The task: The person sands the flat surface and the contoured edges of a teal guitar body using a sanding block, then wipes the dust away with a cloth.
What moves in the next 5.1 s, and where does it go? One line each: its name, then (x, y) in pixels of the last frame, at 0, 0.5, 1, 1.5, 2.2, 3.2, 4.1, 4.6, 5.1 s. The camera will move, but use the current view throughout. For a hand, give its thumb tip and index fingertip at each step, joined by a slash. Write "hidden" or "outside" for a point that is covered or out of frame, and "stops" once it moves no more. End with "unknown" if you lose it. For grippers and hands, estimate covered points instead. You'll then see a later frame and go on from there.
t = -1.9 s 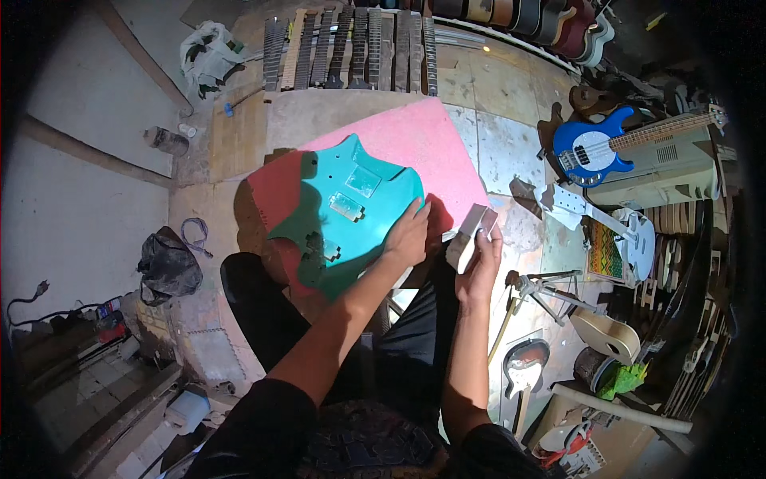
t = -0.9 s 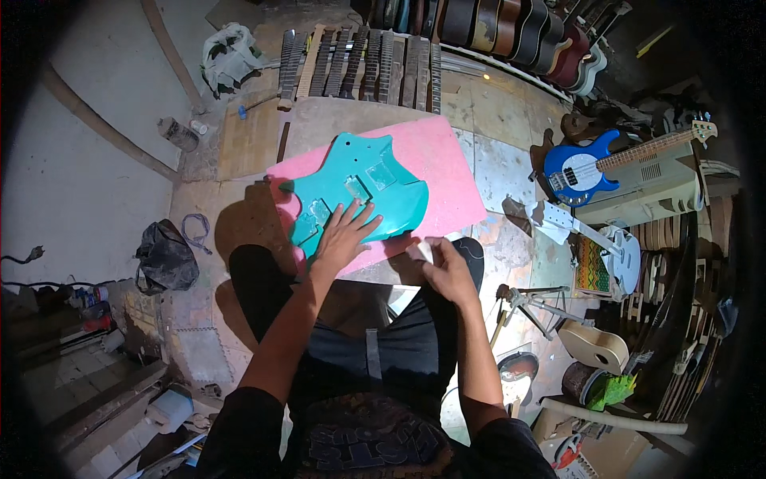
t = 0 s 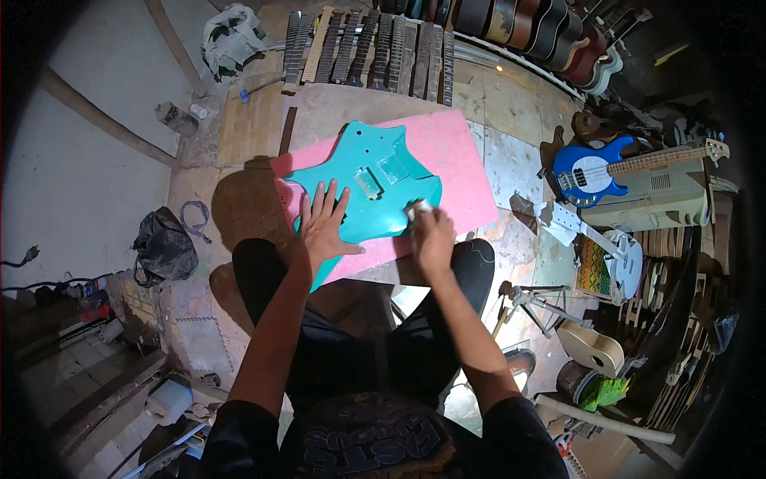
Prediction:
sanding block: (419, 210) (393, 229) (397, 224) (422, 209) (407, 217) (421, 190) (426, 181) (436, 178) (436, 175)
right hand: (417, 228)/(418, 206) (399, 245)/(397, 222) (398, 248)/(396, 222) (417, 228)/(420, 204) (410, 236)/(408, 213) (414, 213)/(413, 190) (415, 208)/(417, 183) (420, 203)/(424, 178) (422, 198)/(428, 172)

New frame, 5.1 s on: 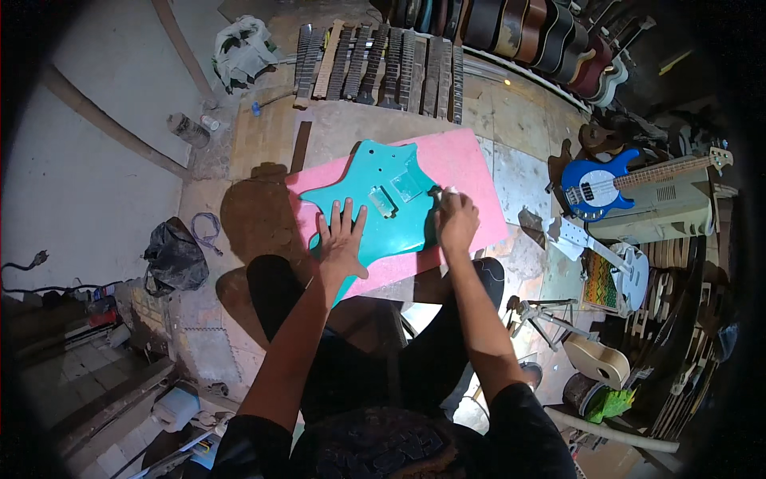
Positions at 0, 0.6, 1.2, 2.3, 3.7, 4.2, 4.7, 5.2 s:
sanding block: (446, 195) (393, 225) (410, 207) (419, 194) (418, 217) (394, 235) (390, 245) (411, 232)
right hand: (433, 218)/(439, 192) (400, 243)/(399, 221) (409, 229)/(409, 205) (408, 220)/(410, 196) (412, 239)/(416, 215) (394, 255)/(398, 233) (394, 262)/(396, 241) (410, 250)/(413, 224)

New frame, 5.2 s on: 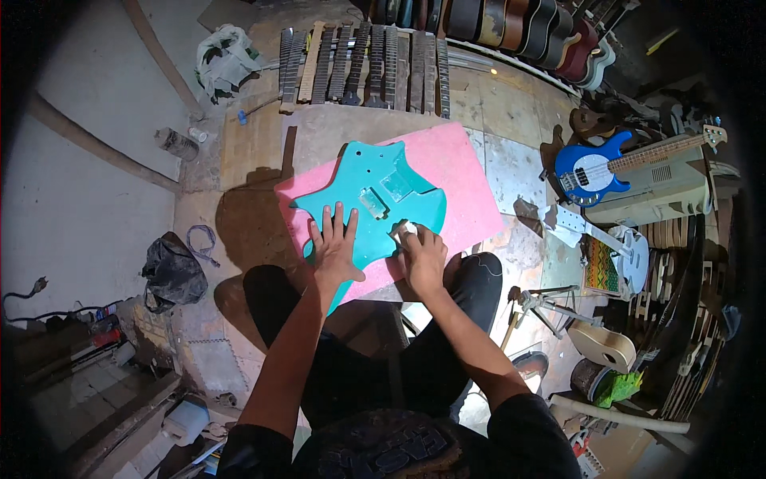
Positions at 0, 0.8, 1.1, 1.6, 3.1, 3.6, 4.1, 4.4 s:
sanding block: (406, 231) (433, 198) (437, 194) (435, 196) (411, 218) (408, 222) (385, 234) (406, 221)
left hand: (357, 279)/(351, 210) (358, 280)/(351, 210) (357, 279)/(352, 211) (358, 279)/(352, 209) (336, 254)/(332, 214) (343, 256)/(334, 217) (341, 254)/(329, 192) (351, 260)/(327, 198)
right hand: (406, 249)/(407, 224) (425, 222)/(429, 197) (428, 221)/(429, 196) (425, 222)/(428, 198) (398, 245)/(400, 222) (400, 250)/(402, 226) (384, 261)/(384, 236) (398, 250)/(399, 225)

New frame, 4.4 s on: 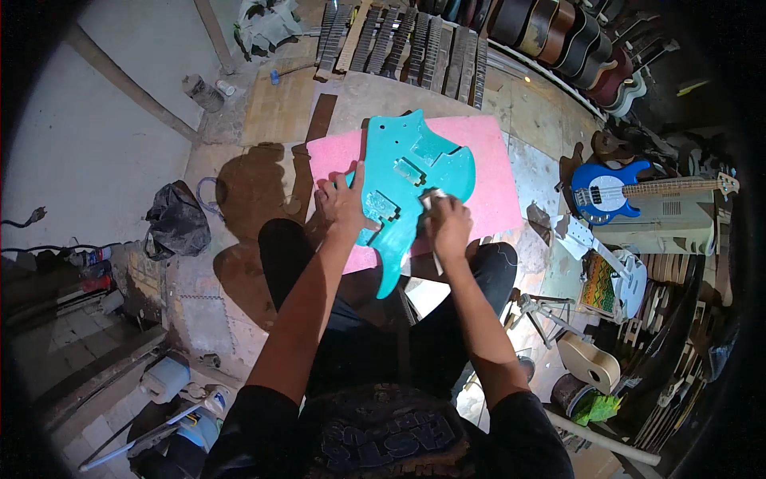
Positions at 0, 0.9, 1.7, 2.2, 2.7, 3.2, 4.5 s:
sanding block: (433, 199) (408, 210) (394, 251) (392, 243) (391, 225) (396, 214) (393, 228)
right hand: (420, 226)/(425, 201) (405, 240)/(403, 216) (399, 270)/(389, 247) (396, 262)/(387, 239) (394, 250)/(386, 227) (396, 242)/(390, 217) (396, 253)/(391, 229)

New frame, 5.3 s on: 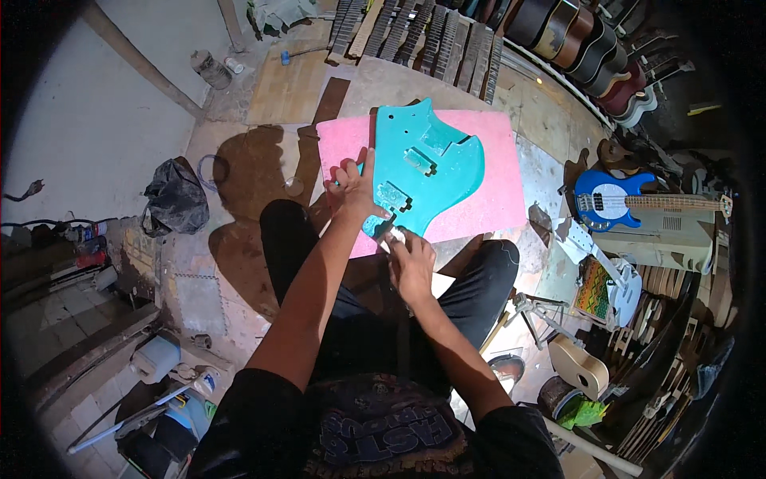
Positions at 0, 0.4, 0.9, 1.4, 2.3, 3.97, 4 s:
sanding block: (391, 238) (391, 238) (392, 236) (402, 230) (410, 231) (394, 242) (395, 242)
right hand: (399, 255)/(393, 234) (399, 256)/(395, 232) (401, 252)/(396, 230) (407, 248)/(405, 224) (412, 251)/(408, 228) (397, 262)/(391, 238) (397, 258)/(392, 233)

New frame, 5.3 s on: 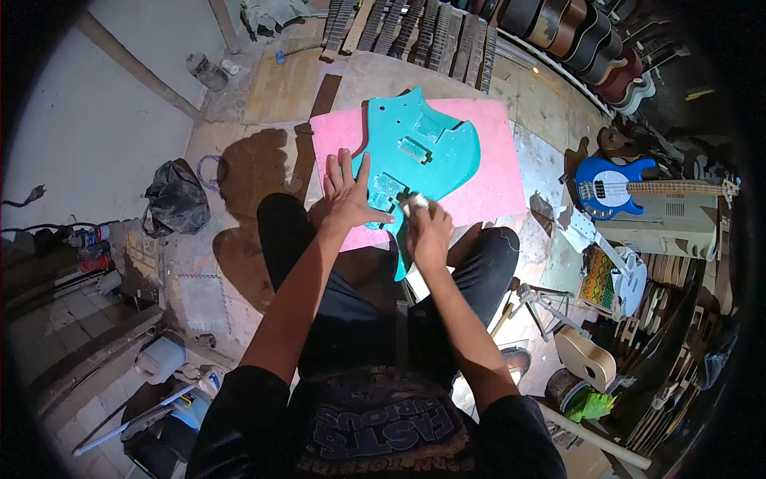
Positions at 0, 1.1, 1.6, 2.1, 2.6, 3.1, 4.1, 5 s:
sanding block: (414, 204) (399, 205) (407, 194) (424, 183) (430, 183) (424, 189) (406, 219) (397, 213)
left hand: (385, 226)/(364, 154) (370, 235)/(366, 159) (372, 234)/(369, 159) (372, 236)/(368, 160) (375, 236)/(369, 159) stops
right hand: (414, 225)/(413, 200) (402, 230)/(397, 208) (404, 221)/(401, 200) (418, 212)/(417, 187) (424, 209)/(424, 185) (418, 217)/(418, 191) (410, 234)/(406, 211) (404, 230)/(401, 207)

